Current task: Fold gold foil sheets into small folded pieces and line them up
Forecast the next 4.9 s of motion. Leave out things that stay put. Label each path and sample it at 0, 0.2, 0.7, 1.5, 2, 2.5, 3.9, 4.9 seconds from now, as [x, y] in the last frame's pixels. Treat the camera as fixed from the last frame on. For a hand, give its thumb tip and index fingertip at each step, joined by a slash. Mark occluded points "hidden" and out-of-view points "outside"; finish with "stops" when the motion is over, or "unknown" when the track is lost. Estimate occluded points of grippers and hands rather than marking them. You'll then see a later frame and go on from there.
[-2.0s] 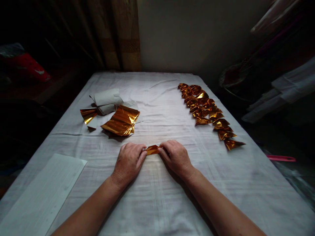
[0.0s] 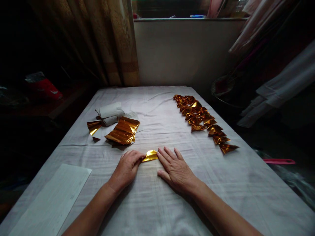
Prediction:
small folded gold foil piece: [151, 155] [153, 153] [153, 155] [155, 155] [157, 156] [161, 157] [156, 158] [154, 158]
left hand: [141, 159]/[147, 158] [152, 169]/[154, 154] [150, 185]/[150, 162] [153, 160]/[152, 153] [152, 160]/[158, 151] [158, 159]/[157, 159] [155, 167]/[155, 167] [157, 168]/[155, 166]

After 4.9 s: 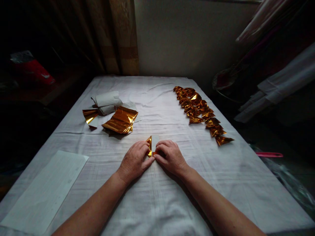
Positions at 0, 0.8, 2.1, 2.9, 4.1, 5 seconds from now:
small folded gold foil piece: [150, 147] [152, 149] [155, 141] [152, 144] stops
left hand: [153, 157]/[151, 155] [152, 157]/[150, 156] [151, 154]/[151, 149] [153, 165]/[154, 150] [154, 167]/[157, 154] [145, 155]/[147, 146]
right hand: [155, 154]/[156, 154] [163, 137]/[160, 131] [165, 143]/[163, 143] [161, 149]/[158, 148] [162, 149]/[158, 148] [161, 150]/[158, 151]

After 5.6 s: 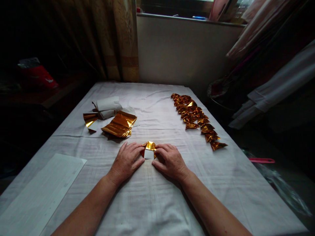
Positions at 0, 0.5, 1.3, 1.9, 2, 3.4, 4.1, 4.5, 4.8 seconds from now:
left hand: [142, 158]/[145, 150] [143, 156]/[144, 151] [143, 153]/[144, 153] [143, 150]/[142, 152] [143, 150]/[142, 152] [144, 148]/[141, 150] [144, 148]/[144, 148] [155, 160]/[156, 147] [148, 161]/[150, 148]
right hand: [154, 162]/[154, 155] [154, 161]/[154, 155] [159, 153]/[156, 153] [159, 148]/[159, 150] [159, 147]/[159, 150] [158, 149]/[154, 142] [156, 158]/[155, 144] stops

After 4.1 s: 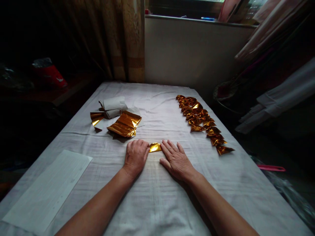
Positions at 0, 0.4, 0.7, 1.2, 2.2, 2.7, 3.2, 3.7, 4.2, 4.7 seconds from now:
small folded gold foil piece: [155, 147] [157, 147] [157, 147] [157, 147] [156, 135] [155, 135] [151, 133] [152, 130] stops
left hand: [149, 148]/[149, 148] [160, 161]/[161, 148] [152, 162]/[155, 148] [152, 152]/[155, 149] [152, 133]/[151, 139] [152, 136]/[151, 135] [147, 134]/[147, 133] [147, 132]/[146, 128] [148, 132]/[148, 130] [147, 132]/[147, 133]
right hand: [161, 159]/[160, 146] [161, 159]/[160, 145] [161, 159]/[160, 145] [162, 154]/[159, 144] [162, 134]/[159, 135] [161, 137]/[158, 134] [157, 133]/[153, 129] [158, 131]/[155, 128] [159, 130]/[158, 130] [161, 132]/[159, 133]

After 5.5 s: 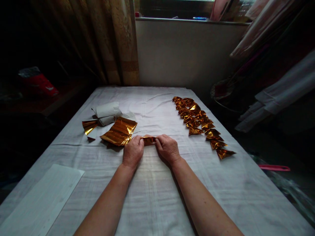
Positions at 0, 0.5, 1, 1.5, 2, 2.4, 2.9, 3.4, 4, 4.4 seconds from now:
small folded gold foil piece: [149, 140] [148, 142] [150, 143] [149, 144] [149, 140] [156, 141] [197, 138] stops
right hand: [156, 139]/[155, 142] [156, 140]/[155, 142] [156, 139]/[155, 142] [155, 141]/[154, 144] [157, 140]/[156, 142] [164, 138]/[161, 139] [206, 141]/[204, 139] [204, 143]/[203, 140] [196, 141]/[197, 140] [190, 141]/[192, 134]

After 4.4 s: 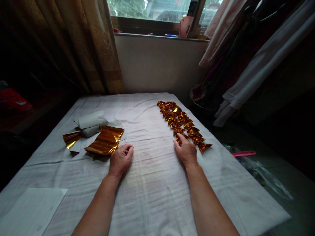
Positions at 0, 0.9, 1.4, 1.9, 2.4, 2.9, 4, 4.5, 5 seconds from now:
gold foil sheet with white back: [105, 140] [105, 140] [105, 138] [106, 139] [140, 141] [157, 134] [149, 150] [147, 152] [143, 151]
left hand: [132, 147]/[133, 150] [131, 147]/[133, 150] [121, 144]/[120, 138] [111, 147]/[113, 148] [139, 148]/[138, 151] [124, 144]/[124, 140] outside/[152, 224] unknown
right hand: [175, 141]/[177, 134] [176, 140]/[174, 136] [172, 142]/[169, 142] [171, 143]/[169, 143] [162, 145]/[163, 132] [165, 142]/[162, 141] [159, 148]/[159, 141] [159, 148]/[157, 141] [150, 157]/[148, 145]

